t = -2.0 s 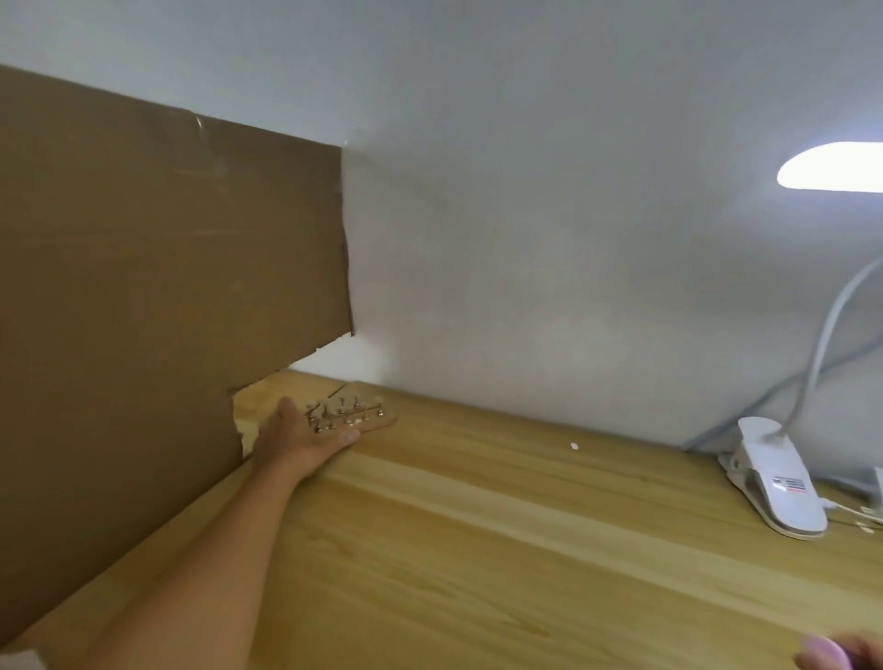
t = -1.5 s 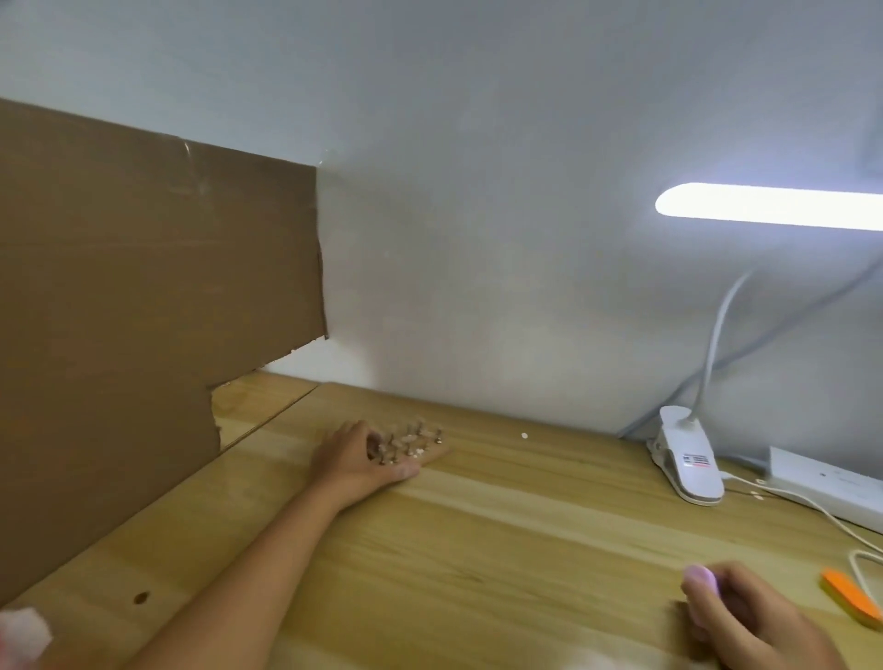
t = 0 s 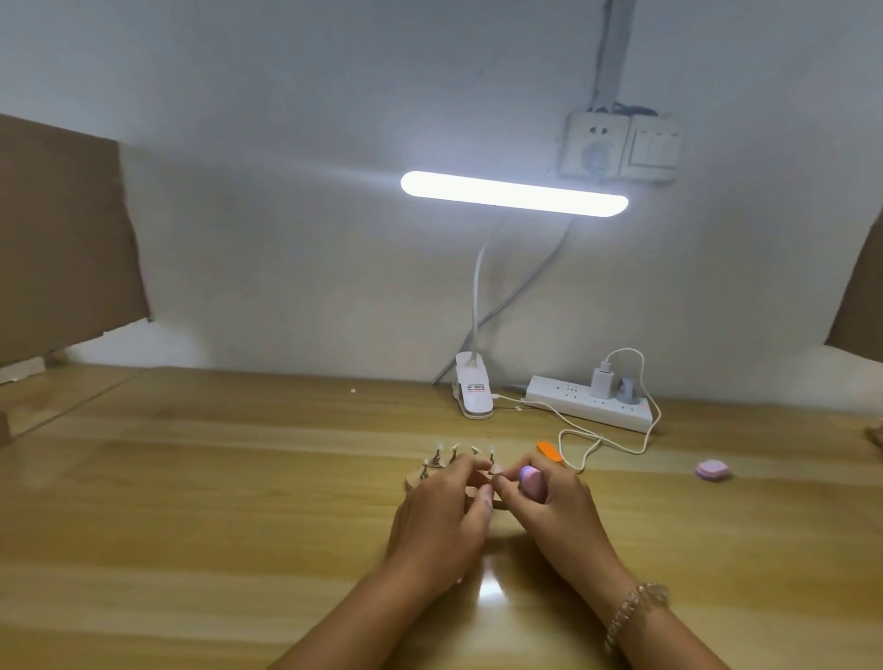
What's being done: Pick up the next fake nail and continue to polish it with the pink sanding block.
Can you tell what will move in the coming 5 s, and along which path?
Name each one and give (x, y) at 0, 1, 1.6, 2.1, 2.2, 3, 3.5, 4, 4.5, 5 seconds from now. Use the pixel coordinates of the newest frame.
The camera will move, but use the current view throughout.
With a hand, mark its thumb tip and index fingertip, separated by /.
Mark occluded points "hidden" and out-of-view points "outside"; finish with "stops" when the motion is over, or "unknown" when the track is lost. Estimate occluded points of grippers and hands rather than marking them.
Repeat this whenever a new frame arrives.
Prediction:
pink sanding block: (531, 481) (532, 492) (508, 496) (504, 498) (508, 495) (502, 504) (497, 505) (521, 483) (503, 495) (504, 496)
left hand: (487, 487)/(497, 469) (492, 512)/(503, 510) (487, 498)/(507, 508) (488, 503)/(500, 518) (489, 503)/(499, 520) (483, 496)/(492, 511) (484, 501)/(495, 509) (490, 495)/(504, 515) (493, 504)/(505, 514) (490, 506)/(507, 522)
right hand: (494, 483)/(503, 490) (498, 492)/(528, 487) (497, 513)/(494, 472) (486, 518)/(505, 504) (493, 512)/(501, 499) (491, 514)/(511, 511) (486, 522)/(495, 499) (510, 496)/(512, 486) (489, 511)/(498, 496) (486, 515)/(496, 494)

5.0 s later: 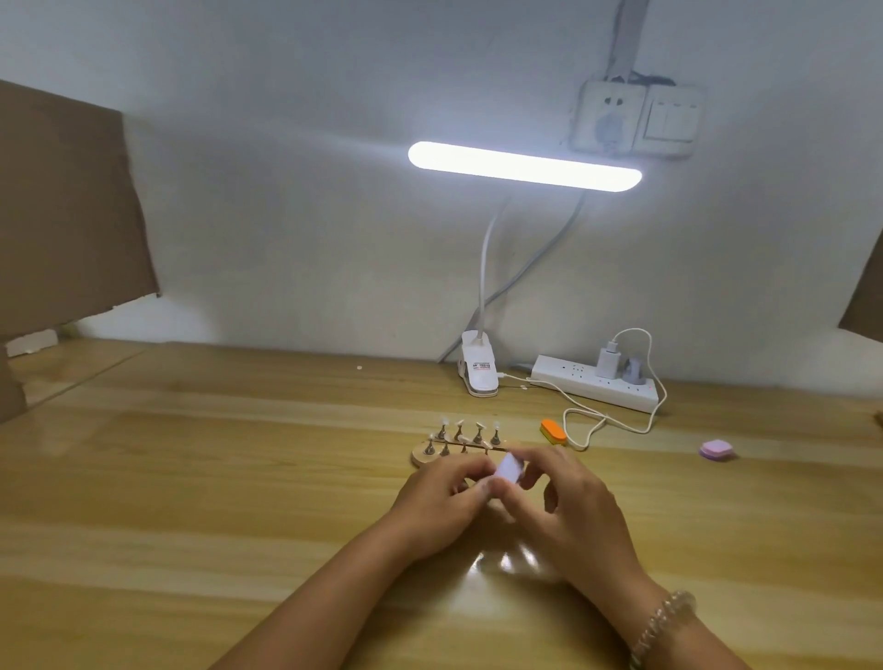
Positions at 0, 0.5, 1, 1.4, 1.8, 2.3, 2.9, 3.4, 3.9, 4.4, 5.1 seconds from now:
left hand: (494, 479)/(510, 493) (486, 470)/(501, 485) (489, 473)/(507, 486) (486, 468)/(500, 475) (491, 469)/(501, 486) (491, 470)/(508, 480) (488, 473)/(500, 488) (488, 469)/(497, 475) (495, 467)/(504, 476) (490, 475)/(501, 492) (491, 478)/(506, 483)
right hand: (490, 485)/(500, 466) (496, 483)/(508, 458) (498, 481)/(509, 462) (497, 493)/(505, 453) (489, 494)/(514, 468) (526, 472)/(503, 452) (484, 505)/(503, 469) (530, 462)/(521, 455) (507, 467)/(495, 447) (496, 501)/(500, 455) (488, 489)/(510, 473)

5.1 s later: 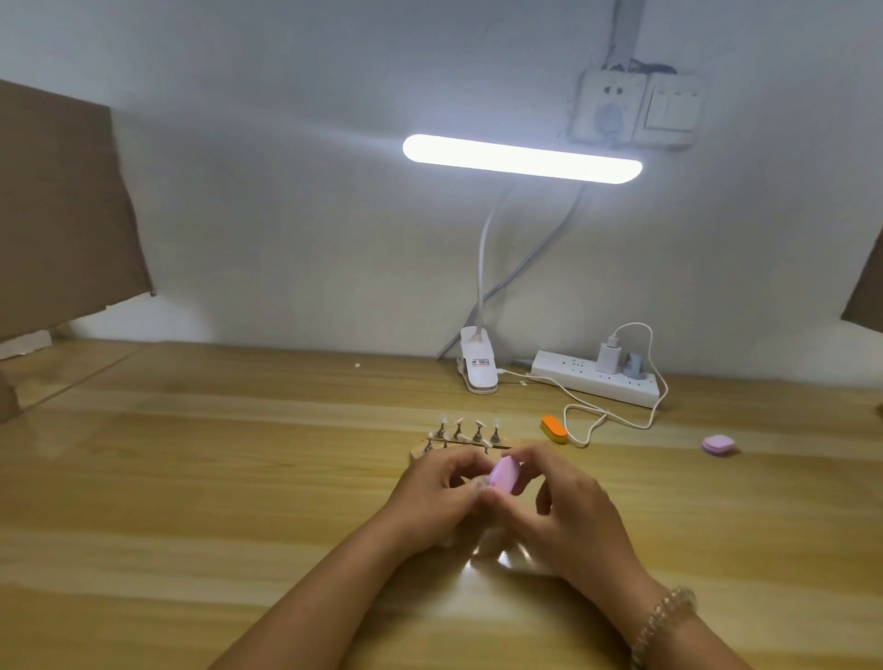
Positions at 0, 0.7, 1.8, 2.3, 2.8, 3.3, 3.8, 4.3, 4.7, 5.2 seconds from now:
pink sanding block: (504, 475) (528, 461) (499, 475) (495, 478) (501, 475) (510, 466) (518, 465) (516, 461) (500, 474) (500, 468)
left hand: (491, 478)/(506, 482) (494, 473)/(507, 478) (488, 474)/(508, 479) (486, 468)/(507, 471) (493, 477)/(508, 483) (486, 470)/(501, 480) (494, 468)/(509, 480) (490, 466)/(504, 473) (486, 464)/(498, 473) (485, 459)/(493, 472)
right hand: (487, 489)/(510, 473) (507, 477)/(519, 452) (490, 487)/(496, 464) (480, 494)/(495, 467) (488, 489)/(497, 468) (495, 483)/(506, 464) (492, 488)/(518, 464) (496, 480)/(511, 455) (484, 493)/(505, 472) (490, 481)/(503, 465)

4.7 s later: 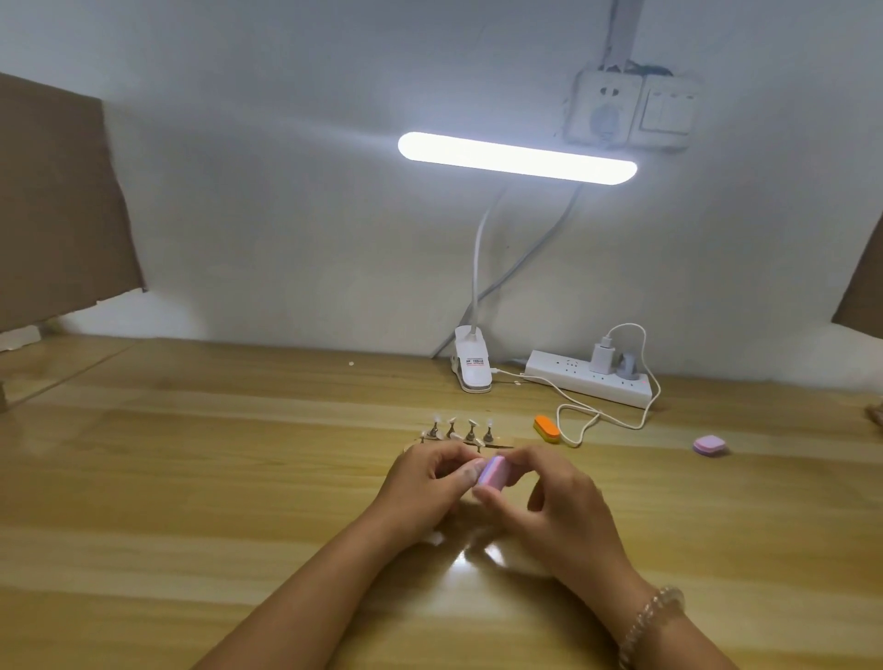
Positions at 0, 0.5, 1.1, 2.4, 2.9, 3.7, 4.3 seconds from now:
pink sanding block: (493, 474) (493, 467) (509, 468) (501, 463) (493, 465) stops
right hand: (475, 493)/(498, 471) (482, 481)/(495, 464) (494, 471)/(506, 475) (486, 474)/(492, 446) (483, 478)/(488, 449) (479, 487)/(486, 462) (480, 480)/(484, 462)

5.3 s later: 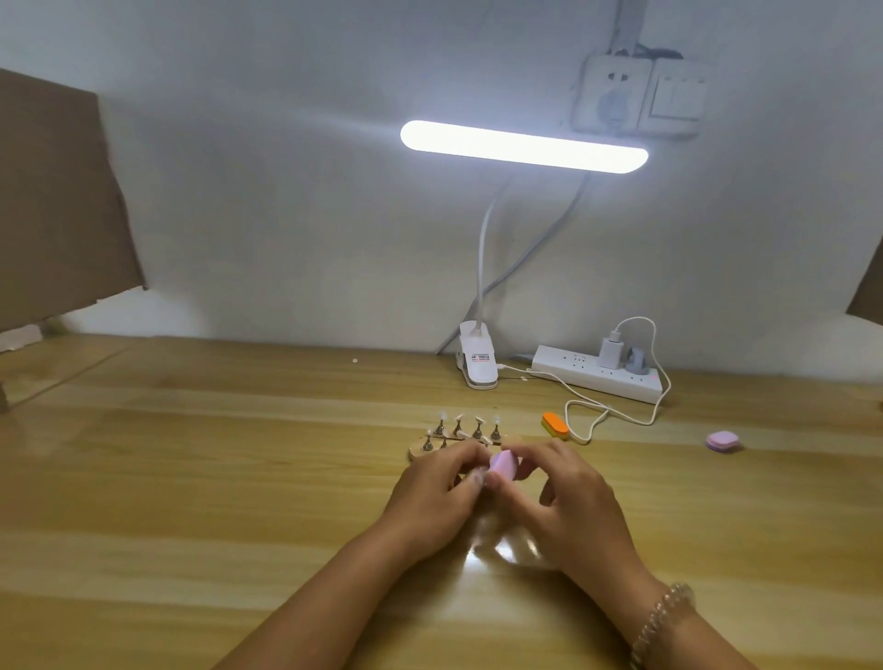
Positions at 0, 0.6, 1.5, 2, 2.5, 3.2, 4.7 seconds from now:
pink sanding block: (502, 466) (501, 468) (514, 458) (516, 453) (505, 457) (501, 469) (514, 456)
right hand: (489, 479)/(496, 458) (489, 480)/(499, 464) (499, 466)/(502, 445) (499, 464)/(506, 442) (491, 477)/(496, 440) (489, 481)/(497, 460) (496, 473)/(505, 451)

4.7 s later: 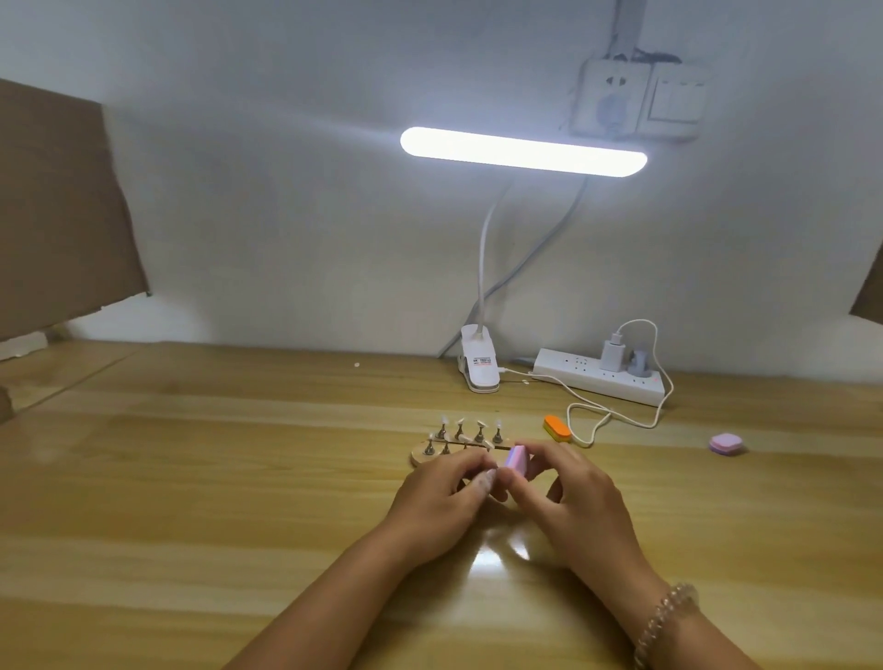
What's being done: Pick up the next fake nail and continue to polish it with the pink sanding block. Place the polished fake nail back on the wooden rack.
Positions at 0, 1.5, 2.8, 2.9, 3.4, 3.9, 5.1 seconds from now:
fake nail on a metal holder: (497, 468) (502, 474) hidden hidden (498, 461) (502, 463) (490, 447)
left hand: (491, 471)/(503, 487) (499, 479)/(514, 487) (503, 489)/(512, 488) (501, 485)/(513, 483) (489, 468)/(501, 478) (493, 466)/(508, 473) (450, 459)/(427, 426)
right hand: (498, 477)/(507, 455) (502, 472)/(516, 466) (491, 484)/(512, 477) (497, 476)/(516, 470) (506, 468)/(527, 472) (496, 483)/(496, 465) (485, 444)/(491, 440)

